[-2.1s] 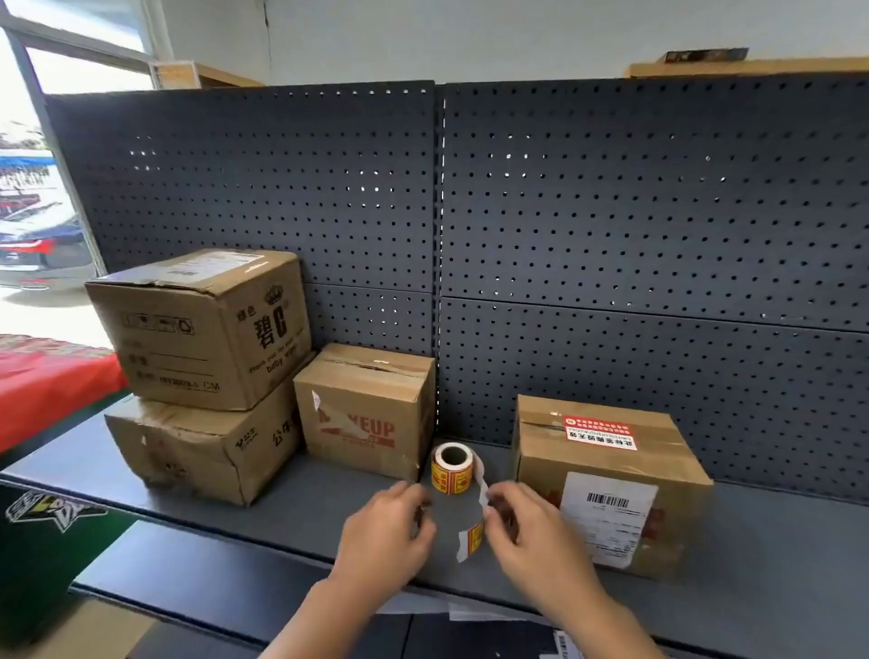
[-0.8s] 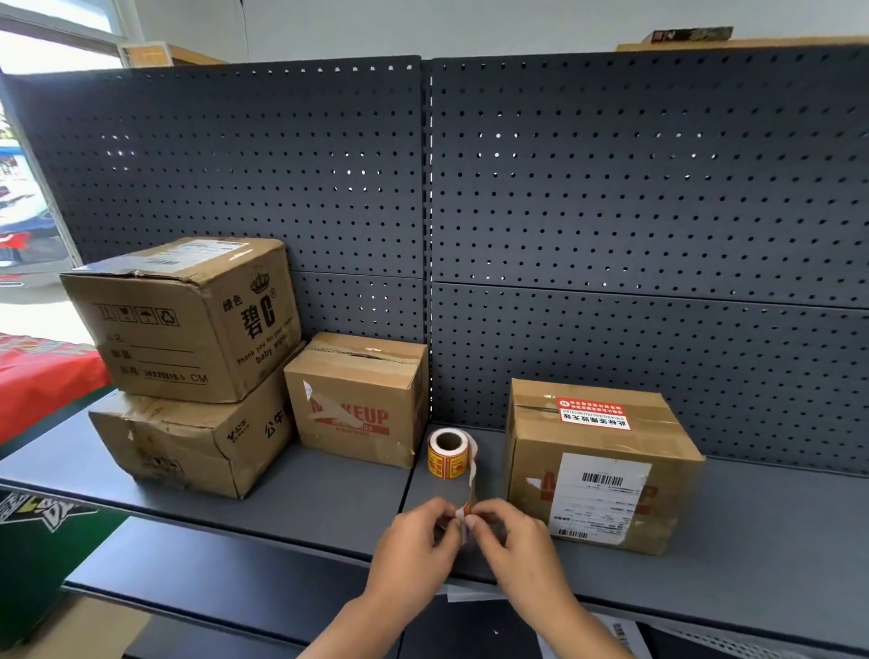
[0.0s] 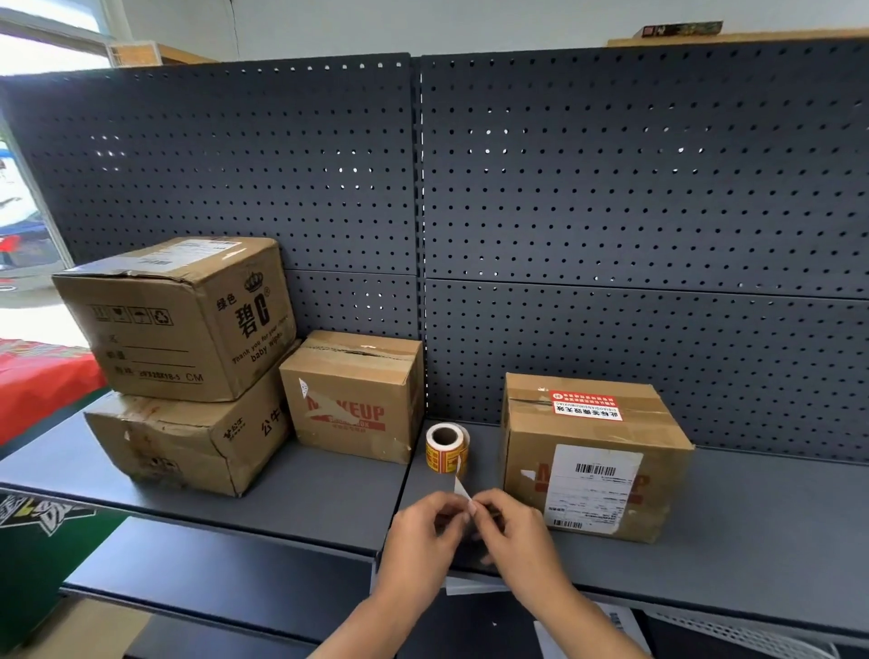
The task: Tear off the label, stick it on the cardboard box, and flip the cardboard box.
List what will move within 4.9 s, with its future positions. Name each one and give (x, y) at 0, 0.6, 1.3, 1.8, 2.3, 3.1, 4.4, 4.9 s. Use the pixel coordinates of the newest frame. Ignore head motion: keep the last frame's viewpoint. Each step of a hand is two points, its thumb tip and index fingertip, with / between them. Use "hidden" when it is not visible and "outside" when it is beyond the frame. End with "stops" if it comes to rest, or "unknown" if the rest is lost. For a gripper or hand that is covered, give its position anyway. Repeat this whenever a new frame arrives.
MAKEUP cardboard box with red and white seal: (592, 457) (592, 457) (592, 457) (592, 457) (592, 457) (592, 457) (606, 467) (593, 480)
yellow and red fragile sticker: (464, 500) (469, 503) (492, 506) (495, 491) (495, 495) (561, 493) (687, 452) (676, 449)
left hand: (464, 516)/(474, 509) (467, 509)/(468, 511) (424, 498)/(423, 499) (468, 494)/(472, 488) (479, 503)/(481, 495) (512, 511)/(519, 503) (533, 429)/(534, 423) (528, 425)/(516, 434)
right hand: (472, 507)/(464, 512) (472, 505)/(471, 513) (513, 516)/(504, 522) (515, 498)/(517, 511) (489, 532)/(487, 512) (578, 497)/(580, 498) (706, 455)/(700, 454) (696, 453)/(682, 448)

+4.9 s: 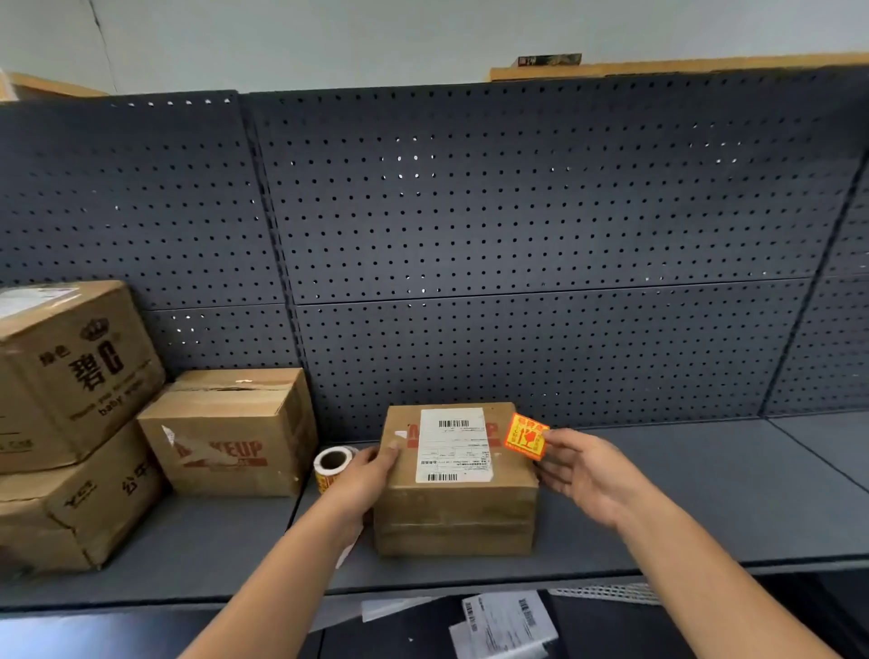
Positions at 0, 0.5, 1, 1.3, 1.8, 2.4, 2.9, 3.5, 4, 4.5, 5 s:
yellow and red fragile sticker: (527, 436) (506, 422) (504, 440) (506, 455) (506, 463) (506, 465) stops
left hand: (397, 436)/(393, 446) (481, 412)/(487, 408) (488, 429)/(473, 408) (496, 444)/(478, 419) (489, 446)/(481, 434) (492, 449)/(485, 438) (484, 450)/(485, 449) (485, 450)/(485, 448) (494, 437)/(481, 439) (487, 444)/(489, 437) (497, 451)/(489, 438)
right hand: (541, 437)/(532, 434) (522, 411)/(519, 417) (518, 433)/(527, 418) (519, 450)/(532, 445) (515, 455)/(527, 453) (516, 456)/(525, 457) (501, 464)/(522, 452) (523, 462)/(528, 459) (510, 437)/(517, 462) (520, 445)/(518, 462) (519, 451)/(510, 455)

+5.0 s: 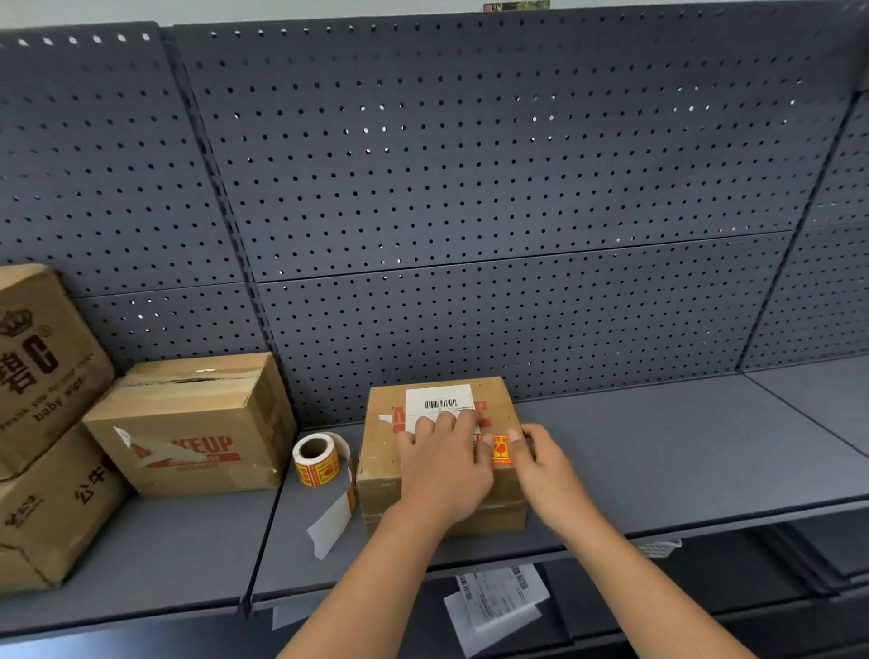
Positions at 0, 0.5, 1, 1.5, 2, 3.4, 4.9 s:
MAKEUP cardboard box with red and white seal: (441, 459) (441, 459) (441, 459) (441, 459) (446, 463) (459, 440) (466, 448)
left hand: (488, 428)/(478, 415) (476, 432)/(484, 402) (485, 427)/(479, 406) (401, 423)/(395, 405) (388, 440)/(381, 429) (413, 370)/(416, 358) (377, 490)/(398, 474)
right hand: (510, 426)/(501, 431) (514, 429)/(494, 436) (505, 426)/(495, 447) (534, 424)/(520, 429) (509, 437)/(493, 438) (490, 361)/(506, 337) (424, 479)/(441, 440)

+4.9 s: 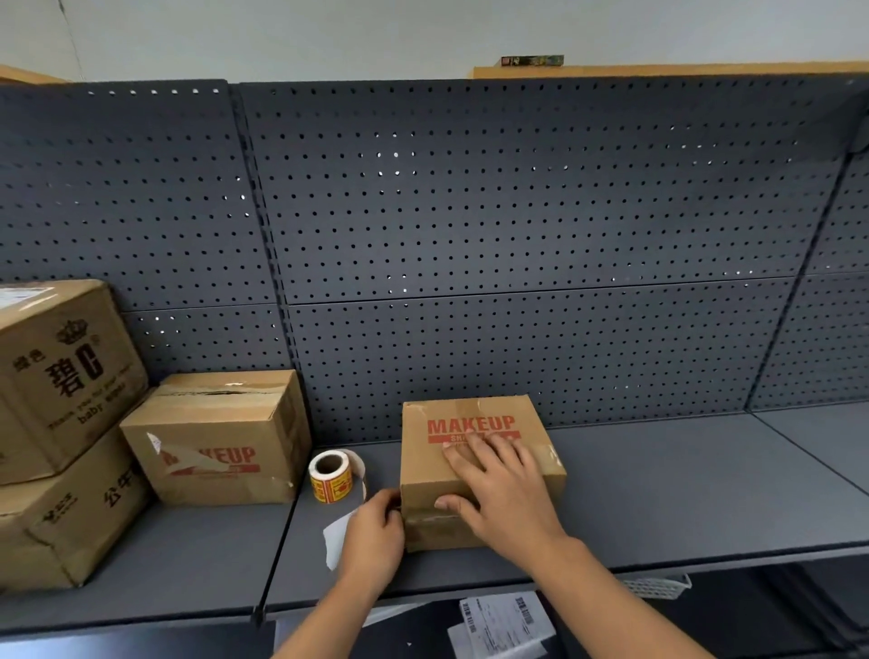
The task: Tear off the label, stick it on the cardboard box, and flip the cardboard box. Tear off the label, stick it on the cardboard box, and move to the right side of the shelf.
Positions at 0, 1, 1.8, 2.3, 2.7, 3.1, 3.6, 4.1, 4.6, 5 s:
yellow and red fragile sticker: hidden hidden hidden (340, 516) (335, 524) (343, 521) (361, 534) (348, 523) (365, 496) (344, 493)
left hand: (391, 508)/(412, 493) (339, 520)/(336, 509) (338, 521)/(338, 506) (338, 526)/(337, 507) (326, 532)/(322, 527) (320, 538)/(340, 533) (305, 529)/(324, 519) (317, 531)/(327, 514) (353, 502)/(360, 513) (322, 497)/(333, 501)
right hand: (439, 498)/(455, 462) (352, 506)/(349, 496) (344, 514)/(343, 516) (343, 518)/(341, 527) (340, 522)/(337, 534) (354, 524)/(347, 537) (378, 539)/(372, 552) (369, 530)/(368, 542) (344, 524)/(355, 521) (371, 487)/(364, 502)

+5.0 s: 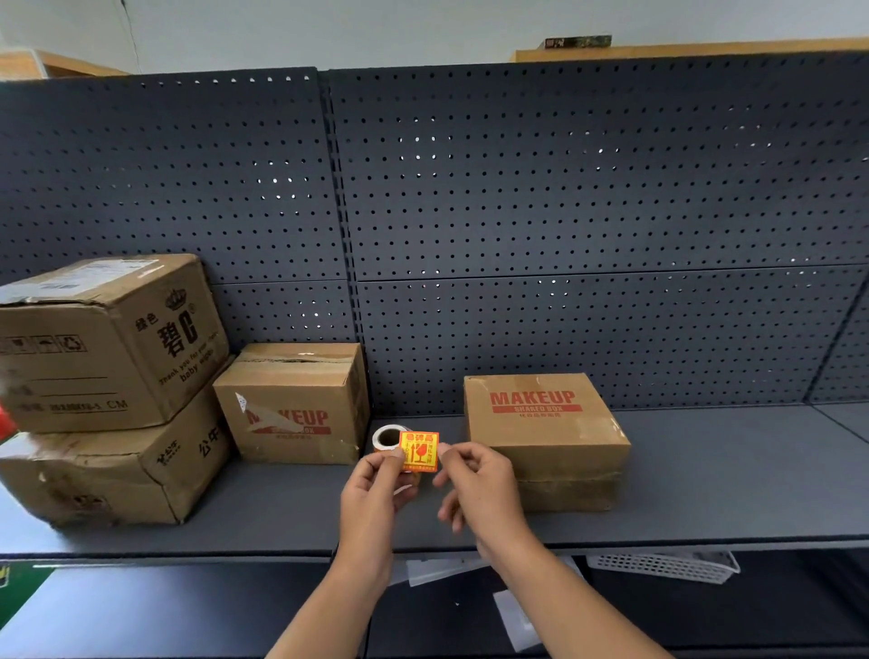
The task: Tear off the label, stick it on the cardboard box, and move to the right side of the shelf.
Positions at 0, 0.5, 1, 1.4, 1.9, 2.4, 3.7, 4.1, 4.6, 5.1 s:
yellow and red fragile sticker: (420, 451) (438, 441) (516, 423) (585, 405) (598, 420) (599, 423) (595, 432) stops
left hand: (400, 454)/(408, 459) (423, 444)/(425, 449) (504, 428)/(479, 421) (571, 401)/(558, 407) (586, 412)/(573, 412) (587, 414)/(579, 413) (576, 416)/(568, 408) (586, 403)/(570, 404) (573, 400)/(574, 392) (570, 399)/(571, 391)
right hand: (445, 447)/(438, 460) (452, 437)/(451, 448) (528, 423)/(537, 418) (595, 403)/(609, 400) (606, 417)/(613, 420) (607, 421)/(614, 423) (610, 422)/(611, 425) (596, 405)/(596, 417) (612, 416)/(614, 439) (609, 408)/(611, 438)

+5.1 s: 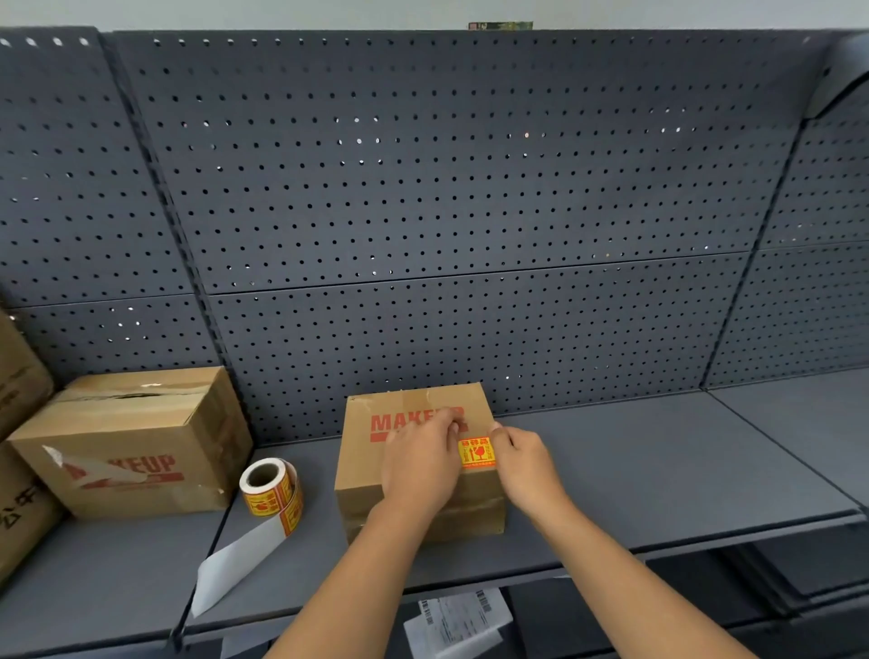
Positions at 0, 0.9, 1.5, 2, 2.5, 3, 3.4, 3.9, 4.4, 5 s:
MAKEUP cardboard box with red and white seal: (421, 463) (421, 463) (421, 463) (420, 467) (416, 460) (412, 443) (419, 456) (416, 456) (420, 452) (551, 412)
yellow and red fragile sticker: (477, 452) (477, 452) (477, 452) (475, 450) (476, 459) (475, 470) (469, 515) (468, 515) (473, 509) (609, 460)
left hand: (452, 417)/(457, 406) (479, 444)/(469, 414) (358, 415)/(350, 395) (368, 429)/(365, 445) (362, 434)/(367, 430) (360, 448)/(359, 425) (355, 507)/(342, 442) (354, 436)/(323, 399) (355, 407)/(371, 405) (487, 374)/(497, 369)
right hand: (496, 423)/(495, 459) (487, 427)/(473, 449) (508, 400)/(501, 428) (476, 428)/(465, 438) (459, 434)/(466, 433) (498, 419)/(483, 431) (497, 492)/(494, 442) (507, 396)/(496, 401) (488, 393)/(470, 408) (615, 353)/(600, 365)

